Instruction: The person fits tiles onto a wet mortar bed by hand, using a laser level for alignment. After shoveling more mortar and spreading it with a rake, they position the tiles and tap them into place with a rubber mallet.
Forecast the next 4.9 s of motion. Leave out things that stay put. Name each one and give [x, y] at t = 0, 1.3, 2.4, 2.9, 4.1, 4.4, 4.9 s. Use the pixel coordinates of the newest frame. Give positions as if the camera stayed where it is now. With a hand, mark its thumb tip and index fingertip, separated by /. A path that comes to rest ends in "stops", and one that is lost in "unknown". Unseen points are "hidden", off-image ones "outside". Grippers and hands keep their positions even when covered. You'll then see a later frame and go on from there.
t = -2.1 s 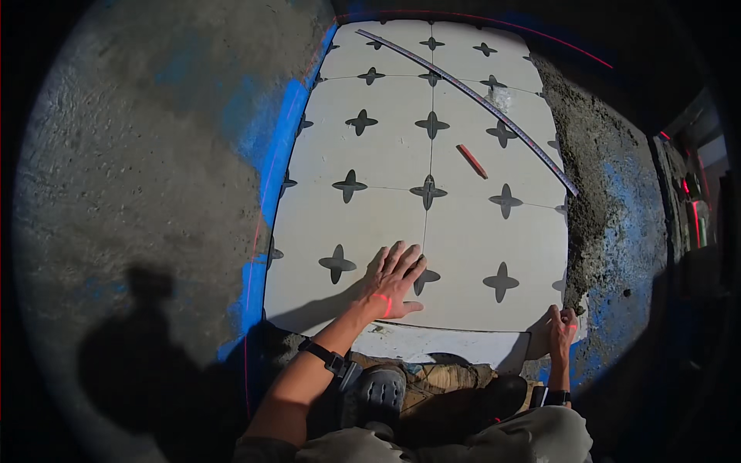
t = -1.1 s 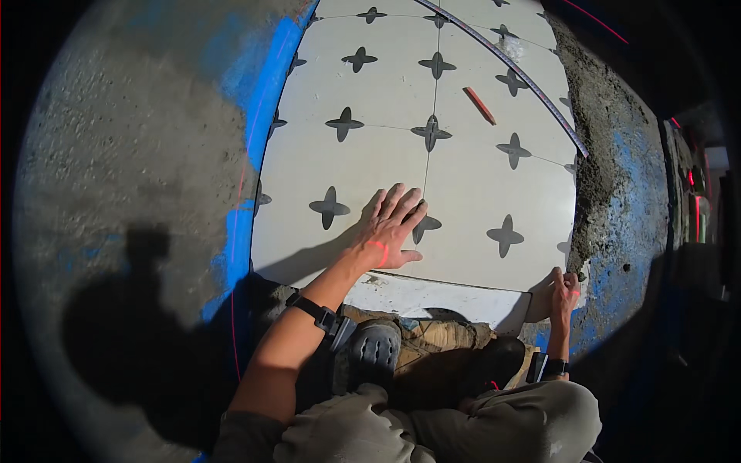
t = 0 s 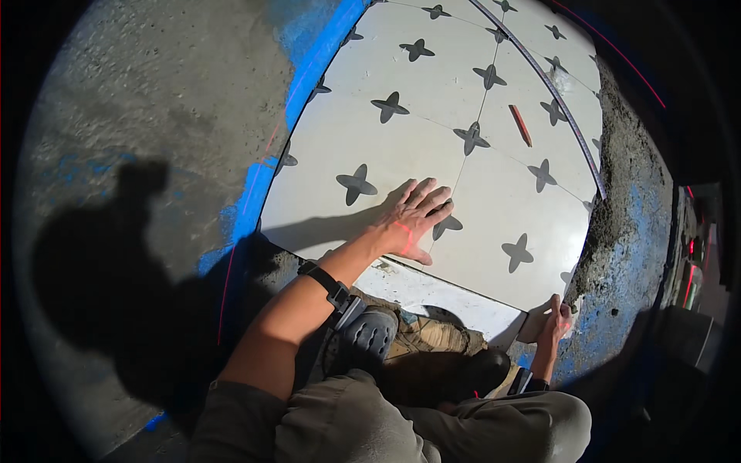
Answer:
left hand: [428, 260]/[451, 204] [436, 255]/[459, 199] [442, 250]/[466, 194] unknown

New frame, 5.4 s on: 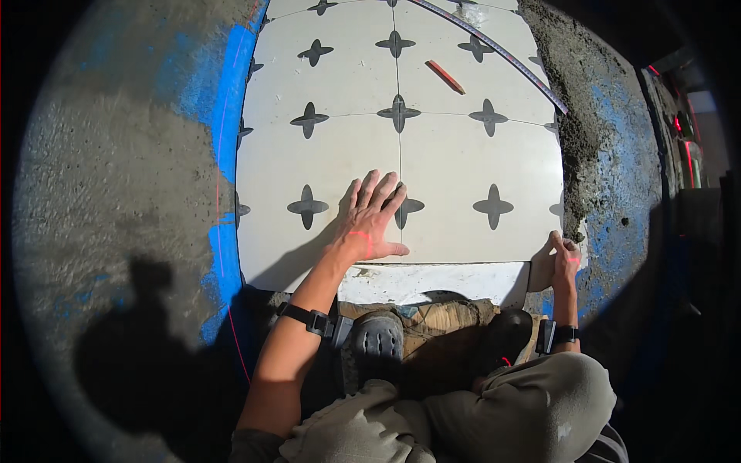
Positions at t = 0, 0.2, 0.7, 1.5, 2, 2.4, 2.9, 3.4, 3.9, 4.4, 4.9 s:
white tile with dark star pattern: [492, 205] [492, 205] [492, 205] [492, 205] [492, 205] [492, 205] [492, 205] [499, 195] [500, 195] [513, 216] [385, 235]
right hand: [554, 232]/[554, 244] [554, 232]/[553, 244] [554, 232]/[554, 244] [554, 232]/[554, 244] [553, 233]/[554, 244] [556, 229]/[556, 241] [564, 226]/[561, 237] [575, 217]/[567, 237] [574, 215]/[566, 240] [594, 239]/[585, 261] [503, 230]/[506, 253]

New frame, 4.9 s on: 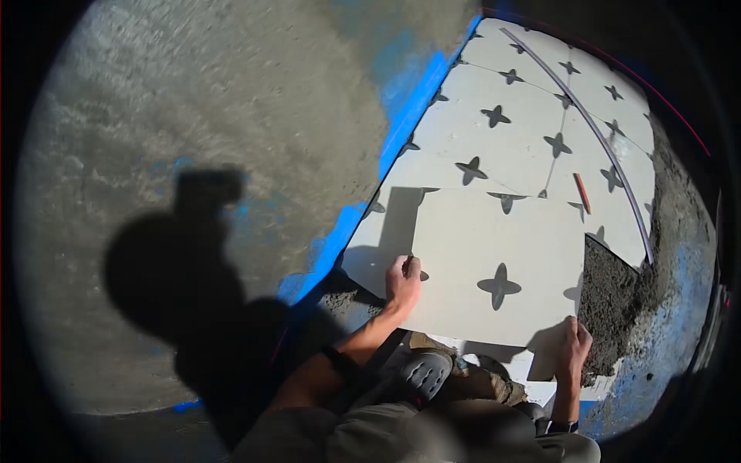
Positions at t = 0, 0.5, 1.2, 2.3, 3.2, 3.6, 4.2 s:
white tile with dark star pattern: [498, 281] [451, 262] [460, 249] [653, 264] hidden hidden hidden
left hand: [416, 258]/[415, 264] [374, 251]/[374, 250] [388, 231]/[379, 230] [623, 433]/[565, 407] unknown
right hand: [574, 317]/[567, 336] [528, 290]/[524, 308] [525, 293]/[527, 293] unknown

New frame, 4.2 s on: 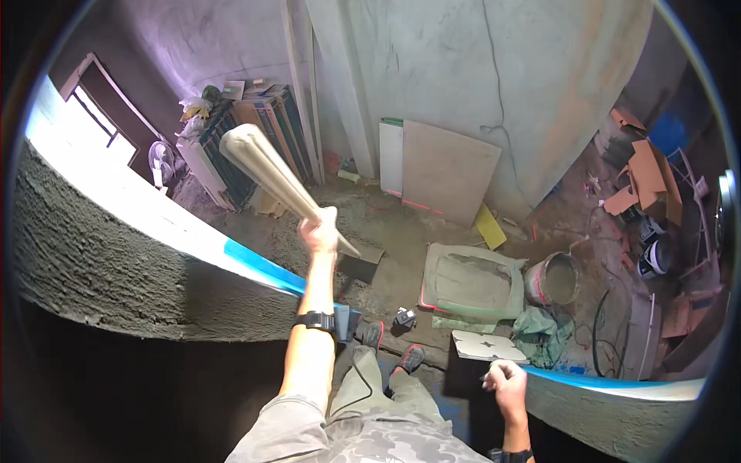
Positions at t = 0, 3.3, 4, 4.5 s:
shovel with long wooden handle: [315, 216] [358, 196] [375, 195] [386, 163]
left hand: [326, 211]/[322, 221] [351, 211]/[352, 212] [389, 201]/[388, 205] [396, 168]/[399, 169]
right hand: [492, 364]/[491, 364] [526, 176]/[528, 175] [559, 168]/[562, 165] [514, 132]/[518, 129]

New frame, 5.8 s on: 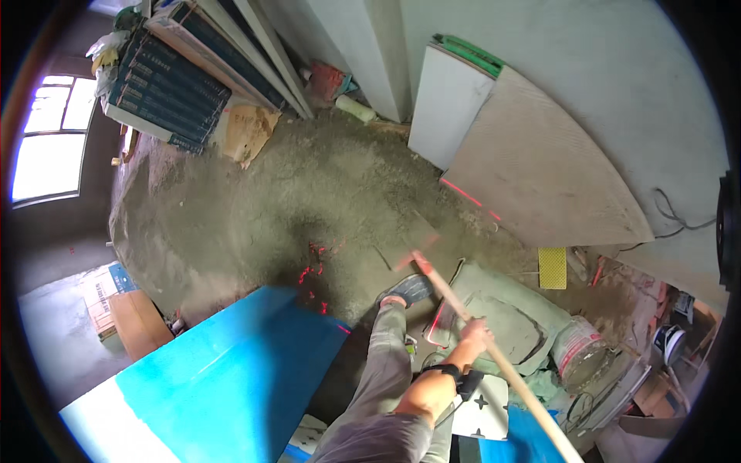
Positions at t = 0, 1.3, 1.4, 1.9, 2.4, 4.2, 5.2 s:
shovel with long wooden handle: [467, 318] [347, 297] [373, 292] [387, 374] [441, 444] outside outside
left hand: [483, 315]/[480, 321] [362, 280]/[361, 293] [388, 270]/[385, 283] [420, 368]/[415, 374] [462, 439]/[459, 443] outside outside

